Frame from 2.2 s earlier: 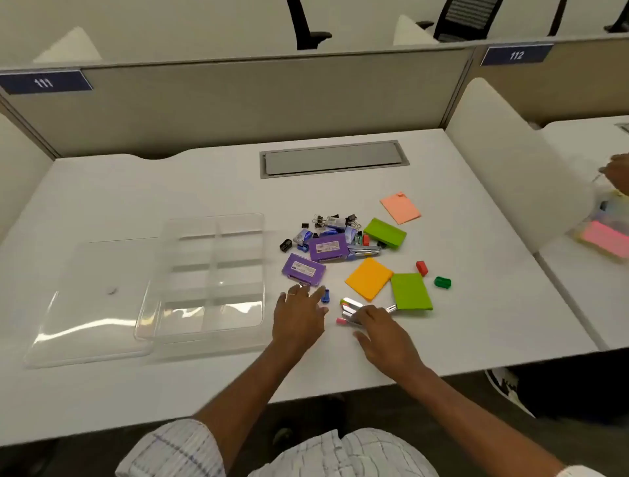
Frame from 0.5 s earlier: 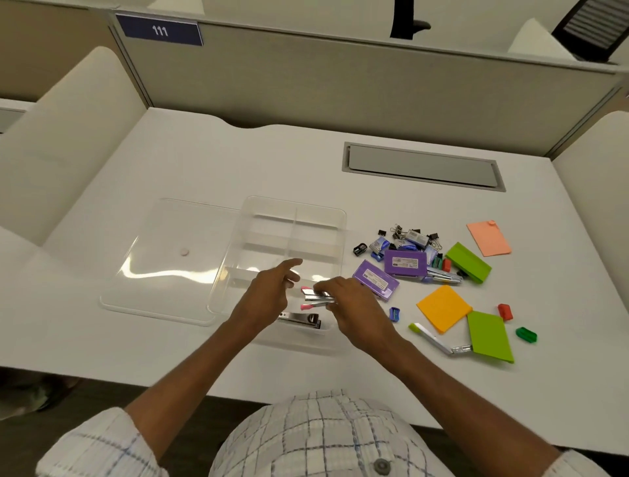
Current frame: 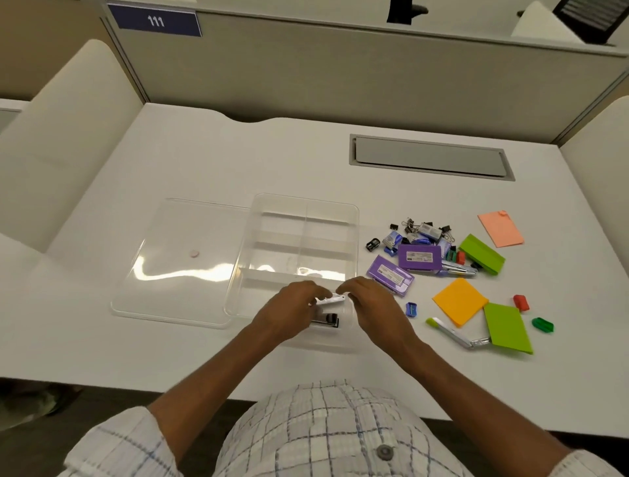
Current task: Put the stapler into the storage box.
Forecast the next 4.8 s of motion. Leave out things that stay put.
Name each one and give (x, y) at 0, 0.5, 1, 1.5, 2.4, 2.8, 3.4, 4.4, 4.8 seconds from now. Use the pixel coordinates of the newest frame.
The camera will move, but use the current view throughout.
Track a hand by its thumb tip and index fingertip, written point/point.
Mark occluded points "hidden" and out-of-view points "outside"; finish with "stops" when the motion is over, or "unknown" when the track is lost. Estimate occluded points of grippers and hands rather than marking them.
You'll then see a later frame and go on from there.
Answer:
green-tipped stapler: (454, 333) (443, 328) (432, 344) (438, 343) (331, 300) (330, 303) (320, 326) stops
blue-tipped stapler: (457, 269) (457, 269) (457, 269) (457, 269) (449, 267) (448, 267) (334, 291) (324, 299) (304, 295)
left hand: (319, 306)/(330, 294) (326, 316)/(332, 316) (373, 295)/(374, 292) (425, 356)/(441, 314) (334, 313)/(328, 288) (326, 311)/(329, 290) (313, 304)/(317, 279) (308, 303)/(326, 299) (379, 302)/(393, 293)
right hand: (350, 306)/(339, 292) (450, 340)/(450, 326) (433, 350)/(441, 348) (433, 352)/(457, 313) (470, 275)/(461, 262) (468, 278)/(461, 261) (352, 301)/(346, 284) (426, 344)/(421, 329) (483, 345)/(488, 331)

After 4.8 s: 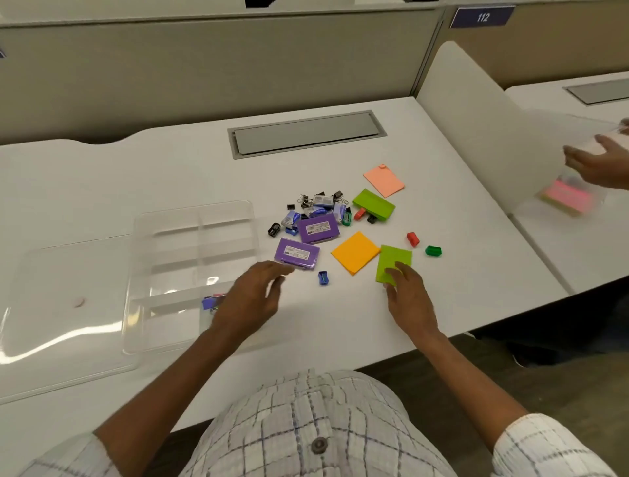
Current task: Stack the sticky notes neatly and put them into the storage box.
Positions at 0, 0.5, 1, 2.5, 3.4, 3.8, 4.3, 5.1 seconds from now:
green sticky note pad: (394, 264) (381, 281) (380, 289) (339, 267) (320, 264) (301, 276) (262, 274) hidden
yellow-orange sticky note pad: (356, 253) (356, 253) (356, 253) (362, 257) (352, 233) (300, 245) (252, 260) (241, 271)
left hand: (280, 282)/(291, 268) (370, 292)/(366, 282) (369, 295)/(361, 275) (324, 265)/(323, 255) (300, 258)/(305, 253) (291, 250)/(298, 243) (221, 253)/(224, 252) (212, 263)/(217, 255)
right hand: (388, 286)/(390, 272) (388, 289)/(392, 272) (381, 290)/(389, 275) (377, 254)/(369, 256) (369, 234)/(371, 224) (307, 270)/(304, 252) (265, 255)/(270, 230) (253, 259)/(256, 255)

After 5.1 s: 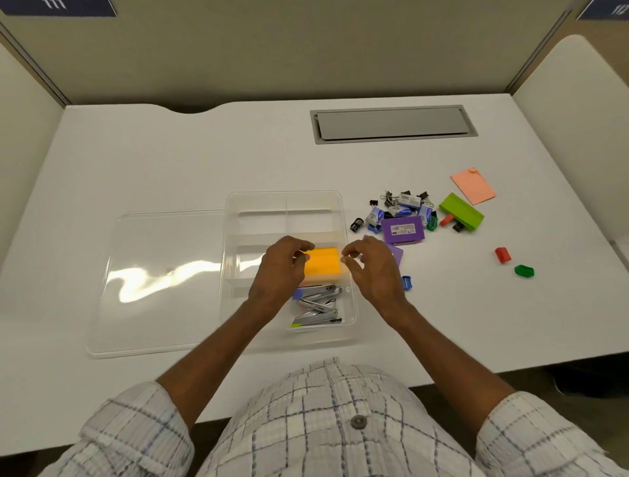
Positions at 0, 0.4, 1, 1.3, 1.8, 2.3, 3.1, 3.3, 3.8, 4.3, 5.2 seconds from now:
green sticky note pad: (461, 211) (461, 211) (461, 211) (459, 204) (455, 213) (463, 214) (439, 224) (440, 228) (454, 220) (451, 262) hidden
peach sticky note pad: (473, 186) (473, 186) (473, 186) (473, 186) (473, 186) (473, 186) (477, 182) (483, 183) (494, 230) (463, 244) (327, 252)
left hand: (307, 255)/(312, 247) (362, 263)/(364, 247) (457, 251)/(454, 230) (461, 240)/(448, 227) (471, 219)/(462, 215) (461, 211)/(449, 202) (435, 218)/(427, 214) (434, 220)/(423, 213) (450, 221)/(445, 212) (425, 243)/(413, 226) (308, 252)/(305, 233)
right hand: (345, 256)/(347, 252) (412, 263)/(413, 256) (485, 240)/(482, 218) (483, 224)/(473, 214) (467, 222)/(481, 205) (479, 223)/(480, 214) (475, 199)/(490, 180) (490, 195)/(489, 187) (498, 238)/(500, 231) (472, 244)/(463, 237) (346, 250)/(351, 246)

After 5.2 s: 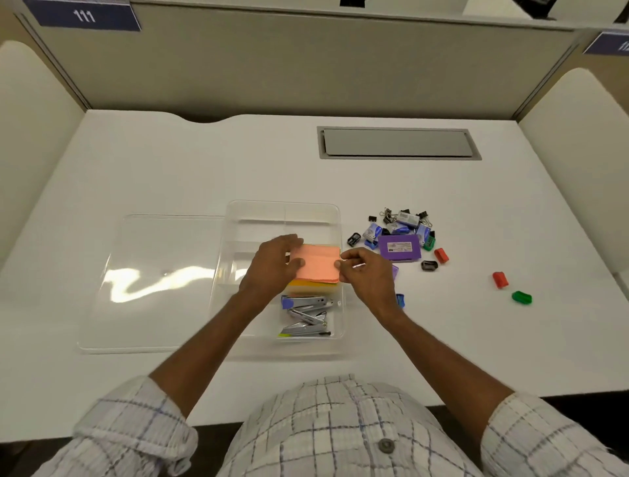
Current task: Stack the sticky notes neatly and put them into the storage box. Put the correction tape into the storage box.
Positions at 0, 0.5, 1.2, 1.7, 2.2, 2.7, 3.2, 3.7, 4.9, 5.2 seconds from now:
flat purple and grey box: (394, 271) (394, 271) (368, 264) (368, 265) (389, 266) (363, 262) (364, 258) (364, 259) (313, 231) (320, 233)
flat purple and grey box: (400, 248) (400, 248) (400, 248) (400, 248) (401, 249) (401, 249) (401, 244) (365, 250) (312, 228) (319, 230)
left hand: (301, 262)/(300, 243) (315, 277)/(318, 275) (332, 269)/(328, 274) (359, 268)/(361, 255) (374, 261)/(367, 248) (345, 260)/(338, 251) (343, 260)/(342, 247) (340, 254)/(339, 241) (296, 220)/(305, 215) (305, 225)/(311, 224)
right hand: (339, 263)/(345, 260) (347, 270)/(353, 268) (368, 283)/(378, 254) (379, 288)/(369, 257) (401, 261)/(400, 247) (406, 264)/(412, 239) (412, 252)/(412, 242) (375, 265)/(375, 245) (315, 238)/(314, 216) (328, 233)/(329, 219)

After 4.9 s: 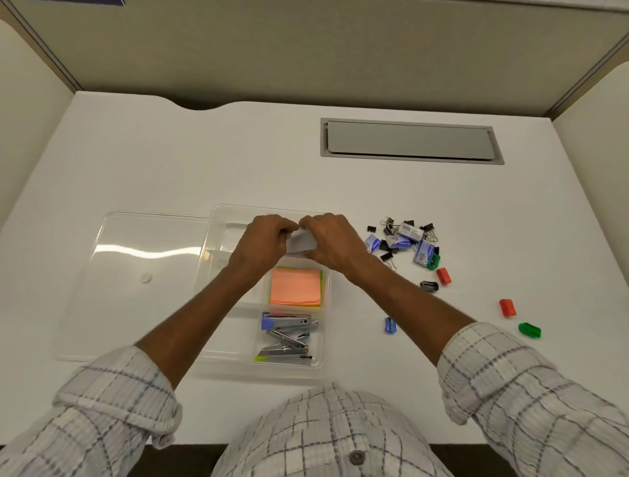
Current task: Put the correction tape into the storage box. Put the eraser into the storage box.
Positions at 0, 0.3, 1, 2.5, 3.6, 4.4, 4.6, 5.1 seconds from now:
bunch of blue and white erasers: (397, 238) (397, 238) (398, 242) (304, 242) (242, 234) stops
blue and white eraser: (424, 254) (424, 254) (424, 254) (424, 254) hidden hidden (410, 275) (376, 259)
left hand: (283, 232)/(294, 225) (293, 237)/(301, 235) (329, 234)/(327, 235) (269, 241)/(260, 222) (323, 246)/(328, 231) (373, 323)/(367, 283) (373, 323)/(367, 284) (359, 276)/(353, 256)
right hand: (303, 252)/(305, 226) (317, 248)/(320, 231) (401, 252)/(397, 235) (306, 229)/(296, 233) (405, 265)/(403, 257) (420, 281)/(411, 267) (418, 280)/(406, 264) (369, 268)/(368, 239)

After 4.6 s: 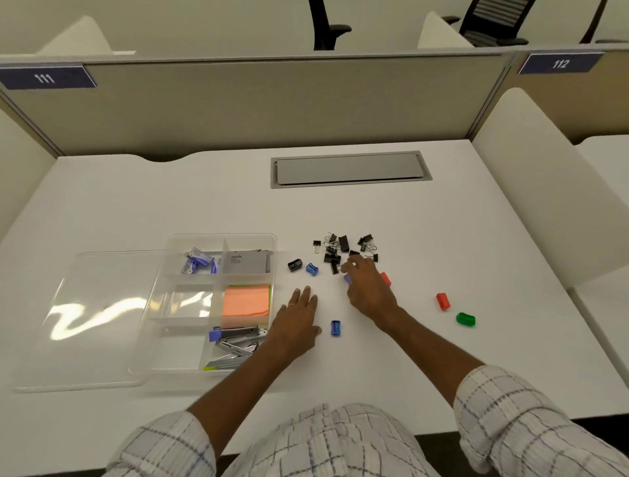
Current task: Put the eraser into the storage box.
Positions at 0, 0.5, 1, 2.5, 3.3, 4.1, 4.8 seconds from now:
blue and white eraser: (349, 279) (308, 265) (216, 253) (213, 264) stops
blue pencil sharpener: (336, 329) (336, 329) (336, 329) (373, 301) (254, 289) (227, 301) (204, 311)
red pencil sharpener: (385, 279) (385, 279) (385, 279) hidden (262, 279) (182, 294) (182, 294)
black pencil sharpener: (372, 290) (372, 290) (372, 290) (366, 297) (246, 289) (182, 312) (182, 312)
green pencil sharpener: (360, 267) (360, 267) (360, 267) (360, 267) (360, 267) (360, 267) (357, 300)
left hand: (319, 327)/(312, 292) (291, 280)/(287, 264) (206, 246)/(207, 246) (280, 263)/(286, 255) (228, 290)/(238, 280) (221, 271)/(229, 264) (300, 279)/(304, 262)
right hand: (356, 283)/(345, 270) (303, 274)/(300, 248) (255, 270)/(257, 245) (363, 305)/(363, 296) (240, 298)/(241, 278) (275, 279)/(271, 271) (359, 304)/(356, 303)

